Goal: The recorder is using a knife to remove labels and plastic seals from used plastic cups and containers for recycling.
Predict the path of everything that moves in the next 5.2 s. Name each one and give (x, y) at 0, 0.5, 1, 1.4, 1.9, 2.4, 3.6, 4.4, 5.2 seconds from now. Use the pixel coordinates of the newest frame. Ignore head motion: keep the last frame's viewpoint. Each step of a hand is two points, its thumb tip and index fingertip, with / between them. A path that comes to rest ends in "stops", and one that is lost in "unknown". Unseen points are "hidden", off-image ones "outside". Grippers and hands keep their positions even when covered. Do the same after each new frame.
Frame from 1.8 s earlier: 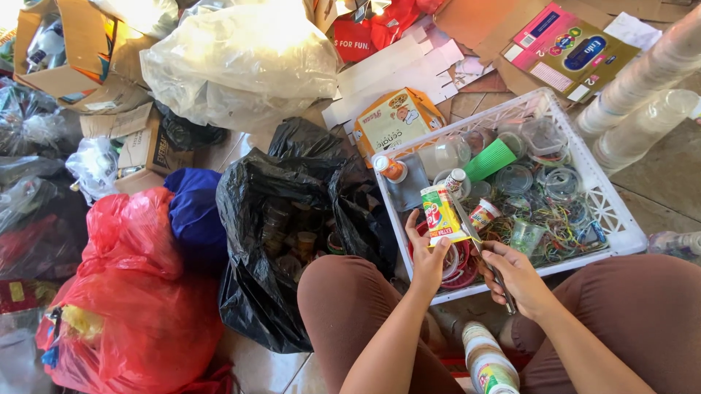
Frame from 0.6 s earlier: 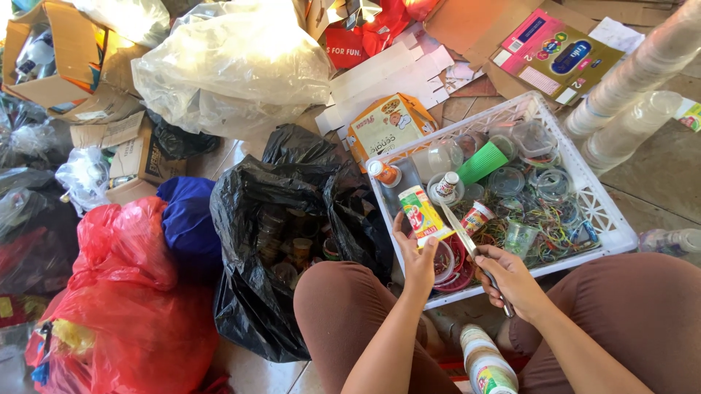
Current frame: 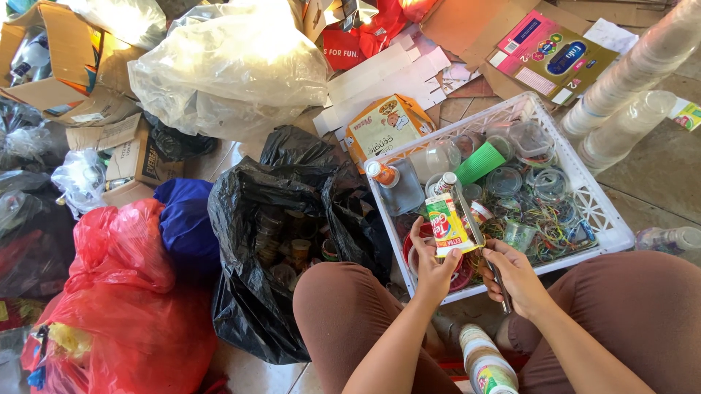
yellow and green Teh Gelas plastic cup: (448, 224) (420, 213) (398, 208) (406, 210) (433, 219) (442, 218) (452, 234) (427, 224) (396, 213)
steel knife with dark handle: (483, 245) (471, 250) (467, 258) (470, 257) (473, 249) (477, 250) (483, 243) (485, 241) (468, 259)
left hand: (454, 251)/(419, 222) (432, 234)/(393, 214) (414, 225)/(375, 215) (423, 228)/(379, 214) (451, 242)/(404, 218) (442, 238)/(415, 217) (467, 266)/(430, 216) (451, 248)/(406, 212) (412, 239)/(372, 201)
right hand: (487, 250)/(479, 248) (476, 260)/(468, 256) (476, 267)/(467, 262) (478, 266)/(469, 258) (482, 256)/(472, 256) (483, 255)/(474, 252) (494, 248)/(480, 247) (495, 246)/(482, 247) (480, 263)/(471, 267)

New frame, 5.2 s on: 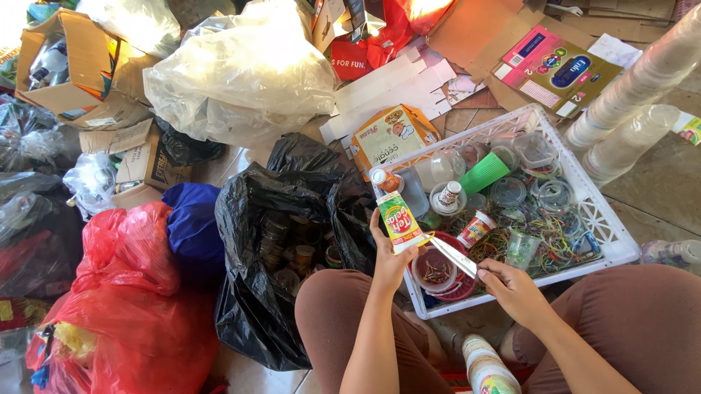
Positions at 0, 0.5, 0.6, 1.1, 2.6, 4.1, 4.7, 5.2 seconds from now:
yellow and green Teh Gelas plastic cup: (400, 222) (411, 228) (413, 227) (465, 222) (457, 226) (461, 226) (460, 227) (461, 218)
steel knife with dark handle: (471, 269) (476, 275) (477, 275) (515, 270) (523, 278) (526, 268) (523, 268) (524, 262)
left hand: (416, 248)/(377, 209) (408, 256)/(391, 213) (410, 255)/(392, 213) (448, 243)/(454, 202) (449, 242)/(444, 207) (474, 255)/(439, 204) (469, 252)/(434, 201) (475, 245)/(432, 202)
right hand: (482, 273)/(474, 277) (490, 278)/(485, 283) (492, 279)/(485, 283) (537, 280)/(531, 277) (538, 286)/(535, 292) (539, 275)/(536, 284) (537, 274)/(535, 286) (535, 268)/(528, 278)

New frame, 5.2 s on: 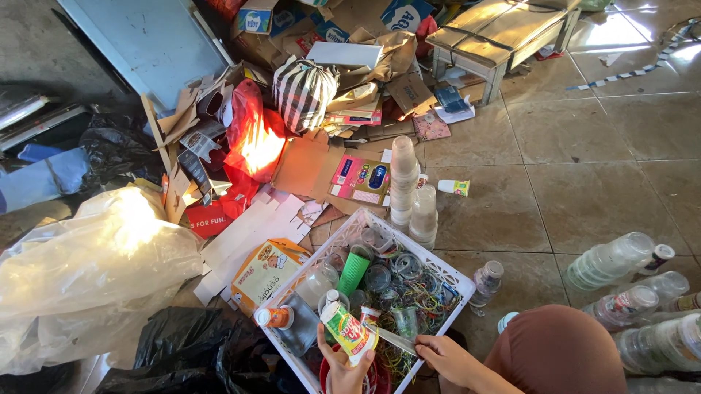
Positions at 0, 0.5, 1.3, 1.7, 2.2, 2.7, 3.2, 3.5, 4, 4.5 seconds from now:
steel knife with dark handle: (410, 347) (408, 345) (406, 342) (415, 340) (416, 350) (414, 349) (407, 351) (403, 348) (400, 339) (392, 333)
left hand: (368, 352)/(319, 328) (373, 352)/(328, 324) (373, 347)/(332, 322) (380, 351)/(337, 322) (375, 357)/(331, 329) (366, 351)/(325, 330) (355, 347)/(326, 330) (359, 347)/(326, 327) (372, 352)/(332, 321) (377, 351)/(331, 316)
right hand: (418, 348)/(419, 360) (417, 345)/(418, 358) (416, 345)/(410, 351) (427, 344)/(418, 346) (425, 350)/(419, 355) (425, 350)/(418, 356) (417, 351)/(412, 357) (413, 350)/(409, 352) (413, 333)/(403, 351) (393, 335)/(414, 360)

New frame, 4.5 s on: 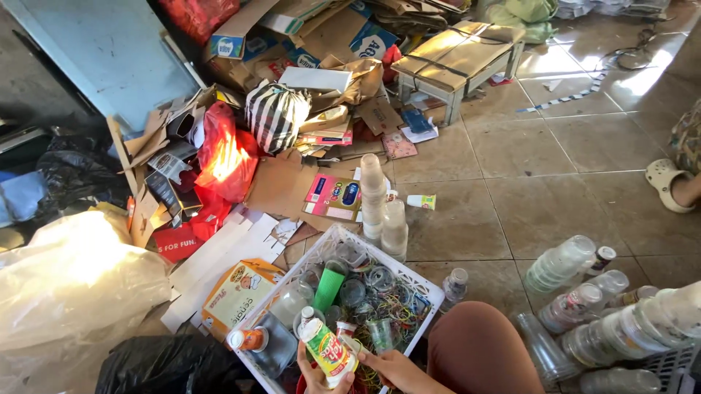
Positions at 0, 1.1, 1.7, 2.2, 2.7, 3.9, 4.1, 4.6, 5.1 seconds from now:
yellow and green Teh Gelas plastic cup: (328, 350) (289, 348) (278, 353) (270, 356) (293, 354) (302, 363) stops
steel knife with dark handle: (363, 352) (358, 351) (390, 347) (379, 341) (369, 326) (347, 340) (347, 339) (349, 343) (349, 345)
left hand: (348, 373)/(301, 340) (318, 362)/(266, 352) unknown
right hand: (363, 354)/(385, 378) (364, 354)/(384, 360) (371, 385)/(367, 339) (380, 381)/(375, 346) (355, 372)/(373, 322) (342, 373)/(344, 343) (339, 374)/(341, 345) stops

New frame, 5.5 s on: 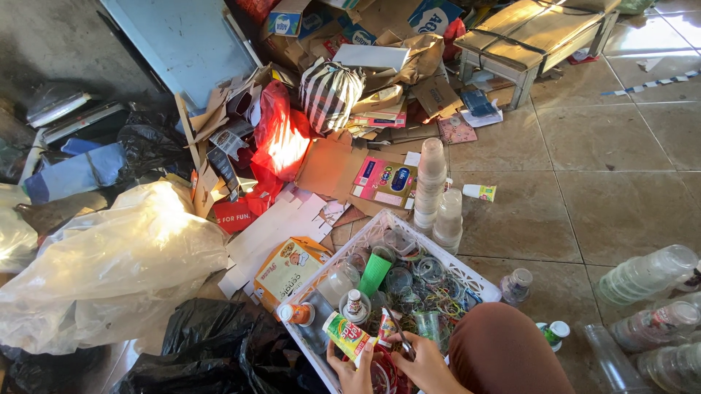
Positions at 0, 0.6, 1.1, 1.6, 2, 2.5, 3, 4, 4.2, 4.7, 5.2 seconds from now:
yellow and green Teh Gelas plastic cup: (349, 337) (351, 335) (350, 335) (364, 334) (377, 345) (345, 356) (342, 359) (344, 355) (343, 355) (343, 355) (337, 356)
steel knife with dark handle: (401, 334) (406, 341) (407, 341) (409, 321) (427, 322) (409, 356) (412, 352) stops
left hand: (366, 346)/(332, 341) (368, 346)/(334, 339) (368, 344)/(334, 338) (381, 347)/(345, 333) (401, 374)/(355, 338) (373, 377)/(348, 345) (367, 390)/(340, 344) (367, 390)/(343, 342) (366, 391)/(341, 340) (368, 389)/(343, 341) (363, 386)/(337, 341)
right hand: (394, 356)/(388, 343) (393, 356)/(389, 344) (396, 353)/(391, 343) (401, 337)/(400, 328) (424, 333)/(412, 337) (416, 360)/(424, 350) (417, 355)/(426, 345) (421, 356)/(429, 350) stops

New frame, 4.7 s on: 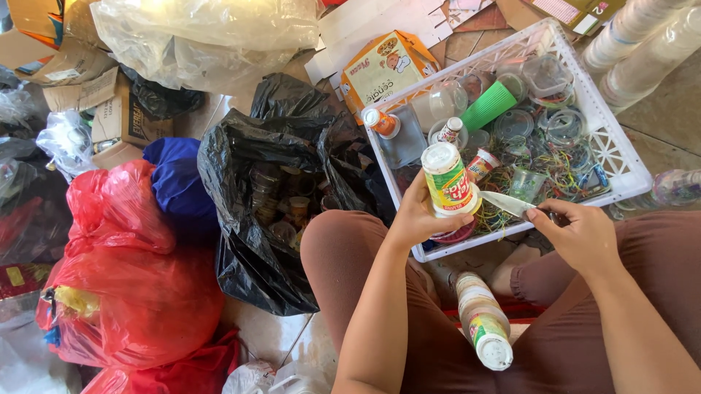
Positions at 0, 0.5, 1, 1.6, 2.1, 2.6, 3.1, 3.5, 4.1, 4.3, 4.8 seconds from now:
left hand: (467, 223)/(455, 166) (462, 218)/(446, 163) (462, 219)/(447, 165) (466, 221)/(449, 165) (466, 221)/(445, 163) (465, 221)/(438, 159) (466, 214)/(432, 156) (471, 210)/(435, 160) (484, 204)/(444, 168) (483, 202)/(444, 166) (479, 200)/(435, 164)

